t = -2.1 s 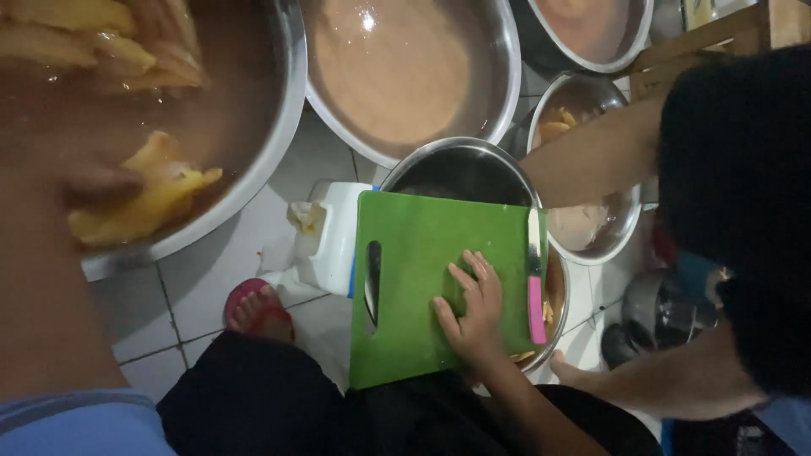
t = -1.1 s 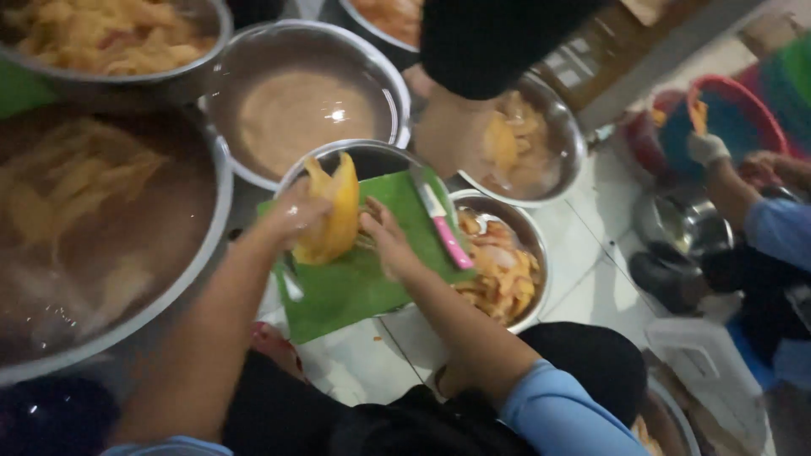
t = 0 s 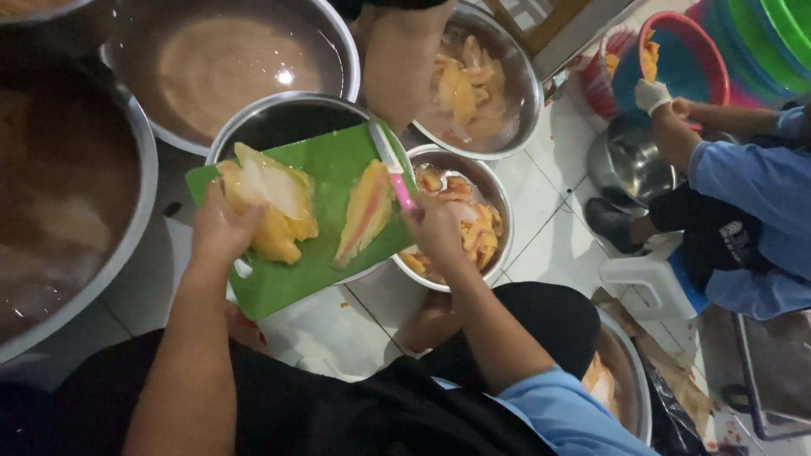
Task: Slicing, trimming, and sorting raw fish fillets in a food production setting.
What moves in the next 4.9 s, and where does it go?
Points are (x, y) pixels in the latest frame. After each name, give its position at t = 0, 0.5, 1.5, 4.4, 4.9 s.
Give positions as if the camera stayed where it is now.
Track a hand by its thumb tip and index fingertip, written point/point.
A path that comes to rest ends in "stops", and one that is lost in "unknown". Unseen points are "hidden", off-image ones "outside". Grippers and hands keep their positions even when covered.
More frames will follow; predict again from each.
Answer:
pink-handled knife: (395, 175) (417, 185) (391, 241) (391, 155) (391, 155)
left hand: (267, 210)/(226, 185) (360, 224)/(341, 195) (298, 203)/(300, 187) unknown
right hand: (399, 216)/(409, 201) (423, 210)/(423, 187) (405, 269)/(396, 245) (440, 240)/(445, 221) (447, 245)/(453, 224)

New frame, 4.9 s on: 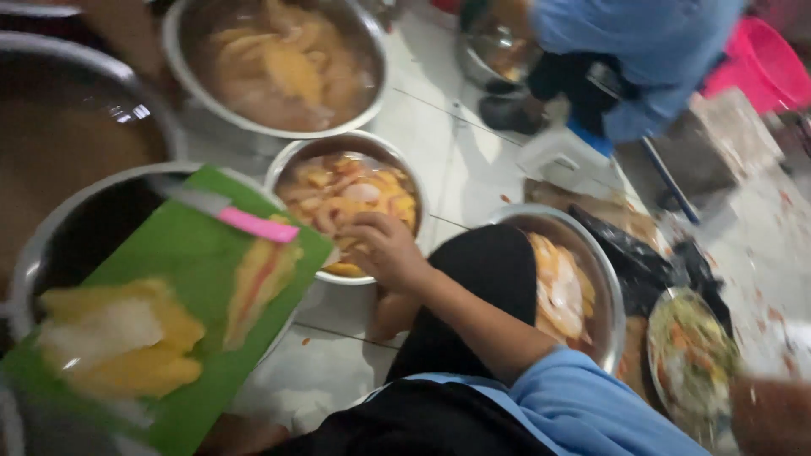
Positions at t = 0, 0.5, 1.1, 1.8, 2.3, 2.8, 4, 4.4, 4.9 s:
green-handled peeler: hidden hidden (368, 131) (564, 318) outside outside hidden hidden hidden
yellow fish fillet: (260, 279) (260, 279) (260, 279) (260, 279) (260, 279) (260, 279) (276, 247) (288, 256) (236, 249)
right hand: (350, 252)/(342, 231) (338, 244)/(327, 227) (384, 167)/(369, 147) (548, 334)/(547, 340) (708, 227)/(695, 234) (499, 186)/(504, 170) (285, 236)/(275, 235) (300, 234)/(293, 232) (324, 235)/(295, 231)

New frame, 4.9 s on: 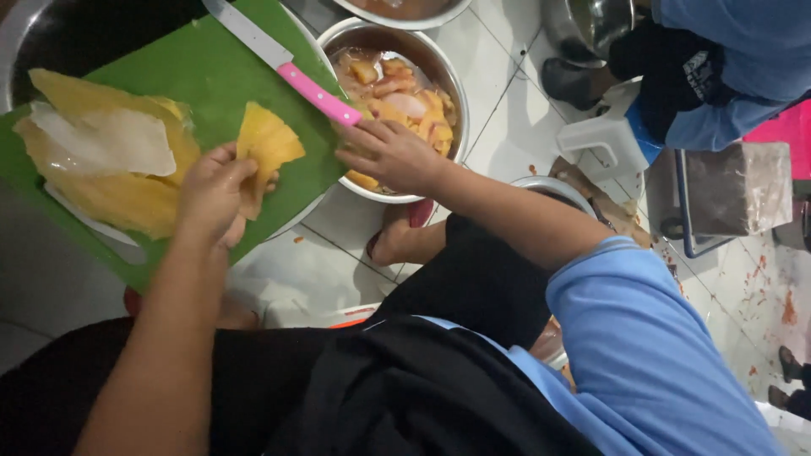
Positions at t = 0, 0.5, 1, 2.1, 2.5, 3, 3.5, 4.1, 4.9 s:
bunch of yellow fish fillets: (108, 155) (108, 155) (108, 155) (108, 155) (108, 155) (107, 204) (111, 204) (106, 210) (106, 210)
yellow fish fillet: (264, 149) (263, 157) (279, 146) (421, 122) hidden hidden hidden hidden hidden
translucent white fillet piece: (108, 142) (108, 142) (108, 142) (108, 142) (108, 142) (96, 184) (102, 194) (109, 176) (113, 164)
left hand: (250, 166)/(252, 147) (253, 171)/(249, 152) (256, 154)/(266, 139) (18, 146)/(15, 126) (172, 214)/(92, 123) (52, 216)/(33, 138) (83, 225)/(63, 146) (109, 198)/(92, 154) (118, 184)/(109, 164)
right hand: (367, 165)/(341, 151) (370, 149)/(351, 132) (296, 159)/(295, 124) (419, 128)/(421, 111) (226, 178)/(194, 128) (136, 210)/(121, 147) (153, 204)/(140, 171) (160, 175)/(140, 135) (131, 186)/(143, 148)

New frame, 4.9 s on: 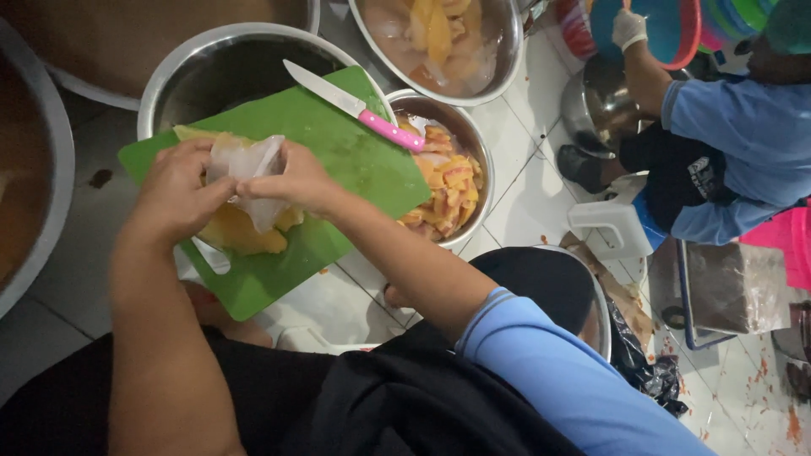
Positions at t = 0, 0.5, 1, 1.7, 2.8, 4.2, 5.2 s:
pink-handled knife: (362, 114) (362, 114) (362, 114) (362, 114) (362, 114) (424, 175) (383, 224)
translucent white fillet piece: (248, 171) (253, 161) (240, 167) (246, 142) (327, 154) hidden hidden
yellow fish fillet: hidden hidden hidden hidden (335, 203) (346, 175) (353, 184)
left hand: (227, 187)/(218, 170) (217, 182)/(210, 174) (208, 175)/(204, 171) (195, 164)/(209, 130) (325, 185)/(311, 173) (338, 178)/(327, 169) (342, 222)/(322, 189)
right hand: (247, 190)/(253, 160) (241, 181)/(245, 153) (229, 184)/(234, 155) (240, 166)/(262, 110) (345, 145)/(323, 124) (422, 209)/(419, 189) (395, 254)/(394, 245)

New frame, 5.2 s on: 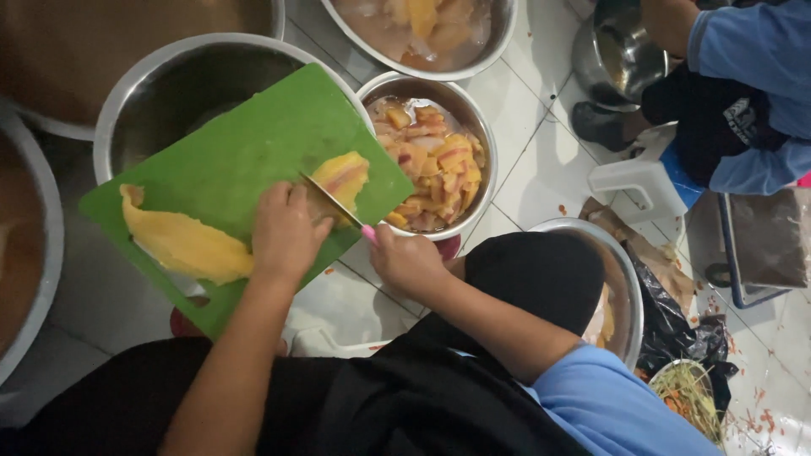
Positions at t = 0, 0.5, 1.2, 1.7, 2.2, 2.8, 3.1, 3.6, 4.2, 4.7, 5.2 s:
pink-handled knife: (360, 225) (388, 240) (339, 112) (339, 112) (339, 112) (339, 112) (345, 116) (367, 126) (369, 192) (361, 201) (347, 201)
green cutting board: (251, 198) (251, 198) (251, 198) (251, 198) (251, 198) (251, 198) (251, 198) (251, 198) (256, 196) (247, 188) (229, 208)
yellow fish fillet: (335, 185) (335, 183) (317, 194) (323, 187) (405, 154) hidden hidden hidden hidden hidden hidden
yellow fish fillet: (185, 242) (185, 242) (185, 242) (185, 242) (185, 242) (208, 256) (218, 256) (298, 144) (302, 169) stops
left hand: (329, 225)/(304, 194) (330, 223)/(302, 198) (308, 220)/(286, 181) (300, 188)/(279, 158) (269, 211)/(263, 168) (171, 262)/(161, 238) (180, 251)/(175, 254) (295, 168)/(278, 153) (243, 225)/(237, 216) (297, 286)/(280, 194) (306, 205)/(273, 172)
right hand: (383, 251)/(382, 242) (403, 261)/(411, 251) (345, 194)/(330, 151) (346, 210)/(353, 187) (420, 154)/(419, 142) (443, 129)/(456, 112) (368, 154)/(372, 117) (384, 160)/(382, 124) (389, 216)/(384, 195) (385, 224)/(379, 200) (372, 218)/(366, 193)

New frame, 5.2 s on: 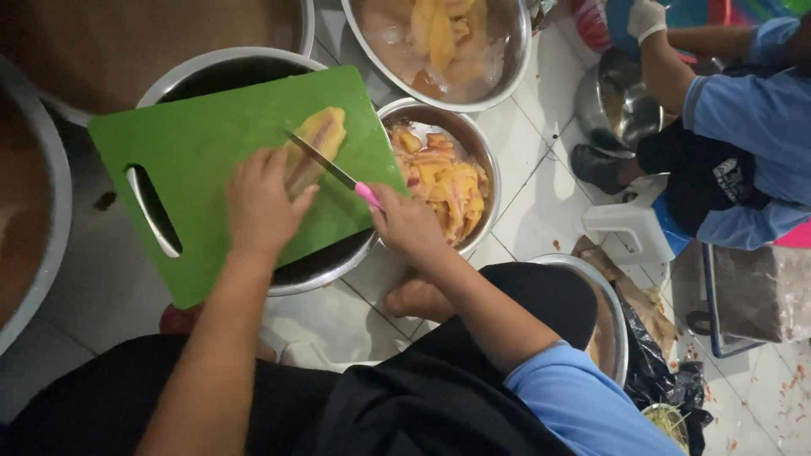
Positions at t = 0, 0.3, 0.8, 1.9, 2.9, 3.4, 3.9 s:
pink-handled knife: (355, 186) (347, 188) (379, 211) (360, 109) stops
yellow fish fillet: (313, 149) (310, 149) (315, 150) (334, 174) (352, 175) (440, 174) hidden
left hand: (312, 191)/(285, 156) (313, 192)/(292, 162) (297, 185)/(287, 166) (330, 221)/(330, 211) (324, 161)/(356, 161) (228, 220)/(221, 180) outside
right hand: (374, 211)/(371, 186) (371, 210)/(352, 179) (394, 227)/(383, 197) (343, 185)/(343, 153) (351, 179)/(358, 169) (452, 165)/(452, 167) (445, 133)/(457, 119)

